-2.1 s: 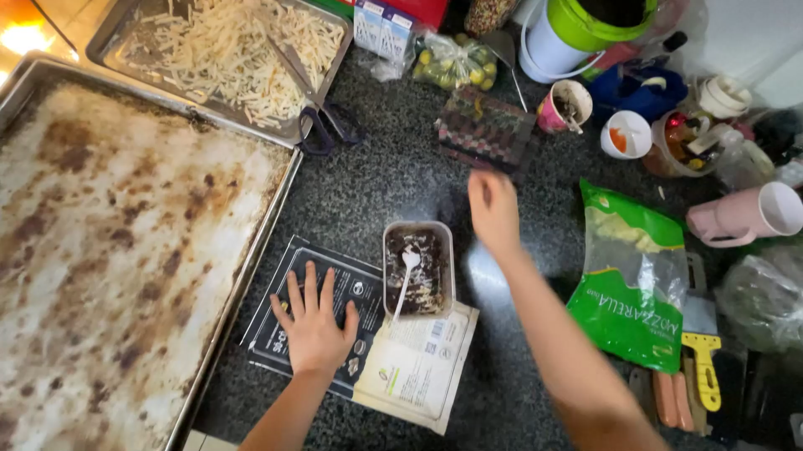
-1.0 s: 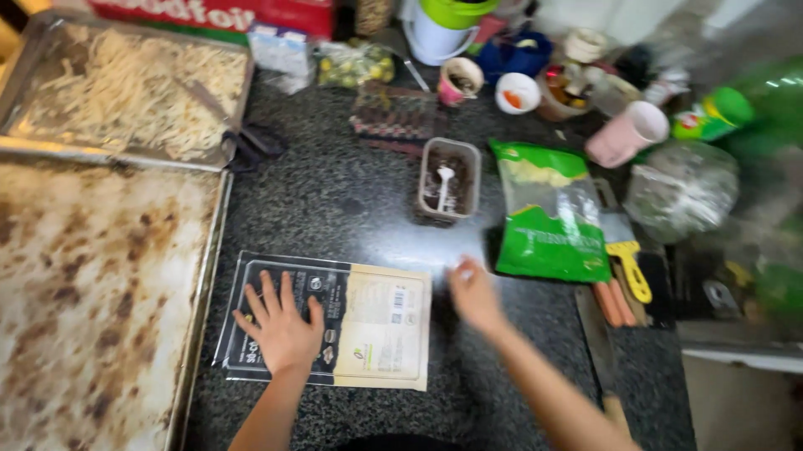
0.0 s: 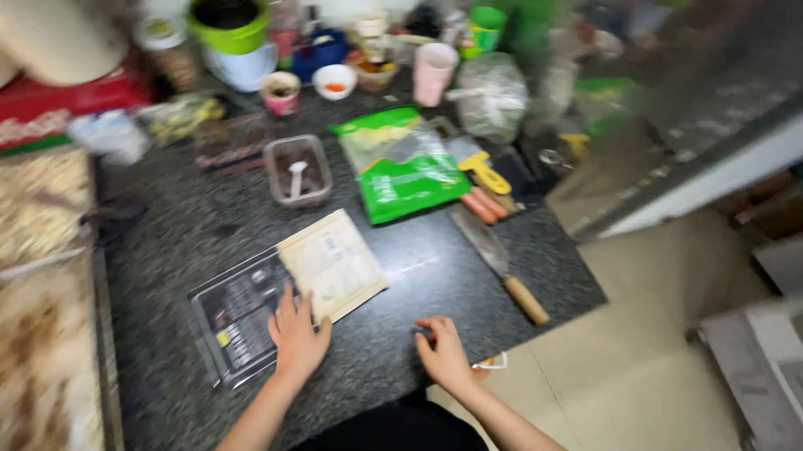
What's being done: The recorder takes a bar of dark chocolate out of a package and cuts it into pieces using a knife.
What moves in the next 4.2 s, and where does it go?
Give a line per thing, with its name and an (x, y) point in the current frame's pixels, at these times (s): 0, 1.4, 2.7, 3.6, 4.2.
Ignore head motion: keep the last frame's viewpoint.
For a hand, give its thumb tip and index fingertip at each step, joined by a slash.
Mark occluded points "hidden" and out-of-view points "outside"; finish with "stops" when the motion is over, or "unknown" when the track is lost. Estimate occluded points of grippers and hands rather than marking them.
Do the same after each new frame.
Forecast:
flat empty black and cream chocolate pouch: (286, 294) (284, 342) stops
orange plastic basket: hidden (330, 442) (330, 442) (330, 442) (315, 432)
left hand: (327, 321)/(309, 293) outside outside outside outside
right hand: (418, 337)/(419, 323) (447, 441)/(407, 442) outside outside (351, 426)/(337, 399)

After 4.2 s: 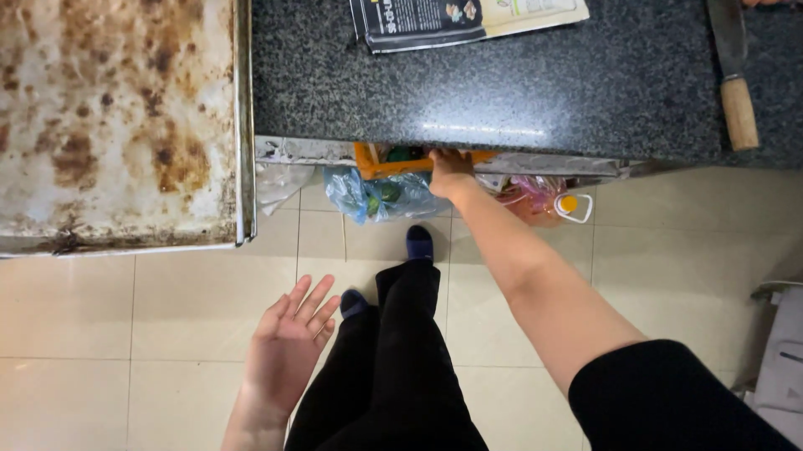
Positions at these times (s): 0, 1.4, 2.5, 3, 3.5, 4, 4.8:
orange plastic basket: (420, 160) (436, 233) stops
long black-handled knife: hidden (415, 214) (496, 253) (462, 271) (478, 293) (407, 299) (441, 289)
pink and clear plastic bag: (472, 219) (472, 219) (472, 219) (461, 249) (474, 267) (464, 272) (464, 272)
left hand: (283, 301)/(309, 279) (290, 281)/(312, 265) (323, 278)/(345, 266) (331, 275)/(350, 265) (338, 270)/(358, 261) (329, 266)/(347, 258) (345, 266)/(364, 260)
right hand: (435, 183)/(431, 156) (410, 265)/(413, 251) (500, 310)/(515, 279) (459, 297)/(471, 275) (470, 317)/(490, 290) (406, 328)/(417, 298) (441, 326)/(453, 294)

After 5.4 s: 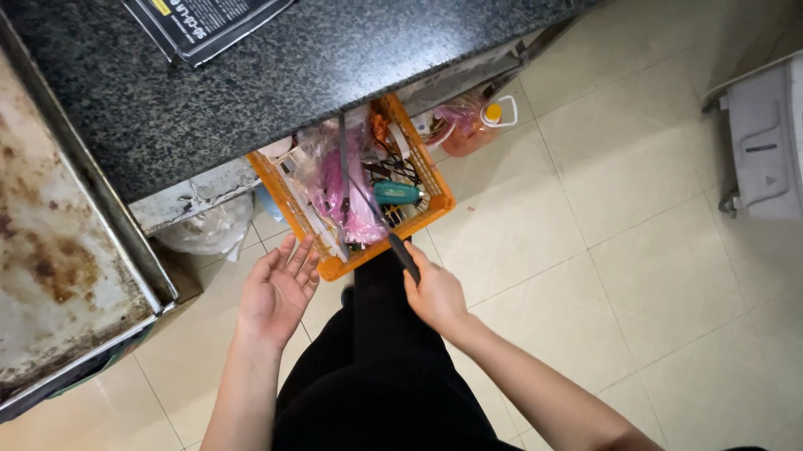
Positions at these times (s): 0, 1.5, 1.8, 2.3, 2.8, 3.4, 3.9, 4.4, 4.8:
orange plastic basket: (351, 185) (351, 185) (351, 185) (351, 185) (348, 153) (322, 138) stops
long black-handled knife: (386, 229) (282, 248) (257, 263) (265, 263) (303, 177) (292, 186) (303, 182) hidden hidden
pink and clear plastic bag: (344, 185) (344, 185) (327, 174) (362, 187) (337, 153) stops
long gray bag-sealing rod: (342, 213) (342, 213) (342, 213) (342, 213) hidden hidden (361, 146) outside outside
left hand: (276, 252)/(294, 238) (297, 272)/(308, 274) (272, 307)/(271, 303) (281, 301)/(281, 295) (318, 195)/(297, 181) (310, 203)/(281, 185) (329, 191)/(298, 180) (328, 163)/(327, 146) (212, 27)/(214, 5)
right hand: (407, 273)/(408, 241) (322, 366)/(308, 300) (317, 224)/(314, 207) (370, 206)/(361, 188) (399, 197)/(393, 184) (333, 219)/(338, 214) (379, 166)/(377, 151) outside outside

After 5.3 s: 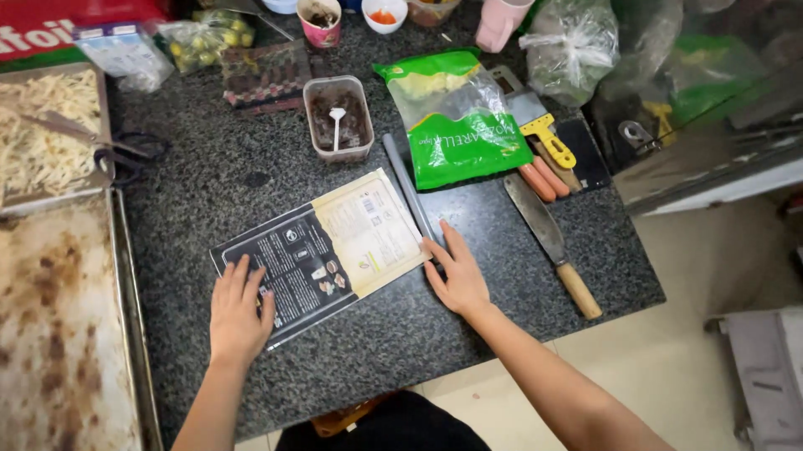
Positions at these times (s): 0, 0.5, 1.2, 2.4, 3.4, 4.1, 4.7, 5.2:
flat empty black and cream chocolate pouch: (322, 256) (331, 241) stops
left hand: (268, 295)/(258, 270) (271, 300)/(257, 270) (272, 304)/(259, 271) (498, 290)/(530, 284) (539, 441)/(560, 419) outside outside outside
right hand: (428, 265)/(427, 240) (420, 264)/(425, 232) (419, 266)/(425, 234) (516, 372)/(521, 333) outside outside outside outside

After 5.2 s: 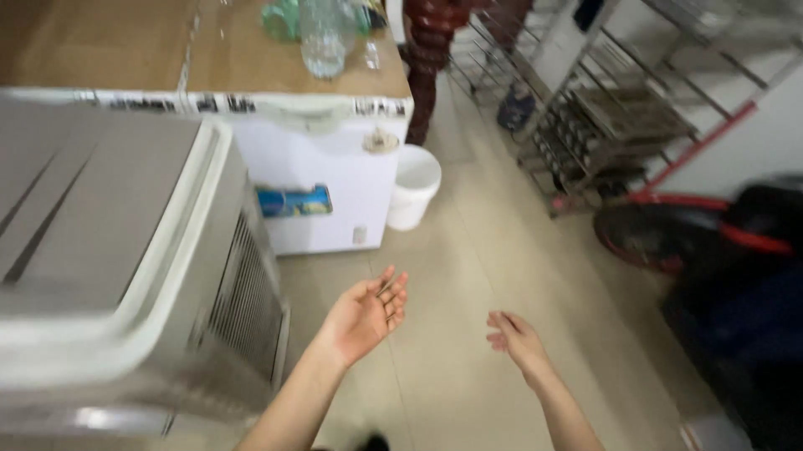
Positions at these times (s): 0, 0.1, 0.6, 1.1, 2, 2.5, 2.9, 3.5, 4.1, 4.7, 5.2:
black and cream dark chocolate package: (374, 13) (374, 13) (374, 13) (374, 13) (388, 5) outside (446, 200) (482, 448) outside outside hidden
left hand: (380, 283)/(391, 273) (375, 262)/(390, 254) (368, 180)/(376, 172) (365, 157)/(370, 149) (381, 187)/(380, 179) (386, 191)/(383, 183) (403, 274)/(388, 270) outside outside outside unknown
right hand: (498, 313)/(494, 317) (493, 282)/(487, 284) (468, 162)/(463, 171) (430, 81)/(433, 92) (379, 5)/(375, 9) outside (391, 168)/(400, 171) outside outside outside unknown

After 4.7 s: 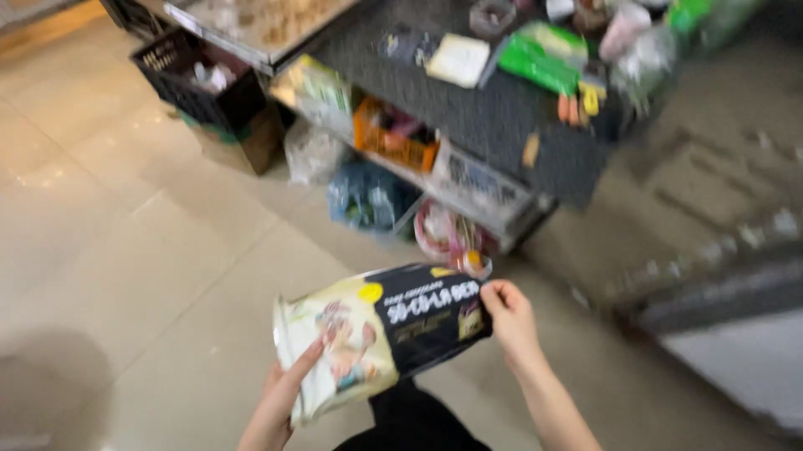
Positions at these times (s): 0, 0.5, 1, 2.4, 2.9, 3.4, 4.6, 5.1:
black and cream dark chocolate package: (383, 332) (343, 50) outside outside outside outside outside outside
left hand: (317, 345)/(324, 340) (297, 27)/(298, 36) outside outside outside outside outside outside
right hand: (486, 289)/(481, 294) (438, 62)/(434, 67) (456, 17)/(453, 23) outside outside outside outside outside

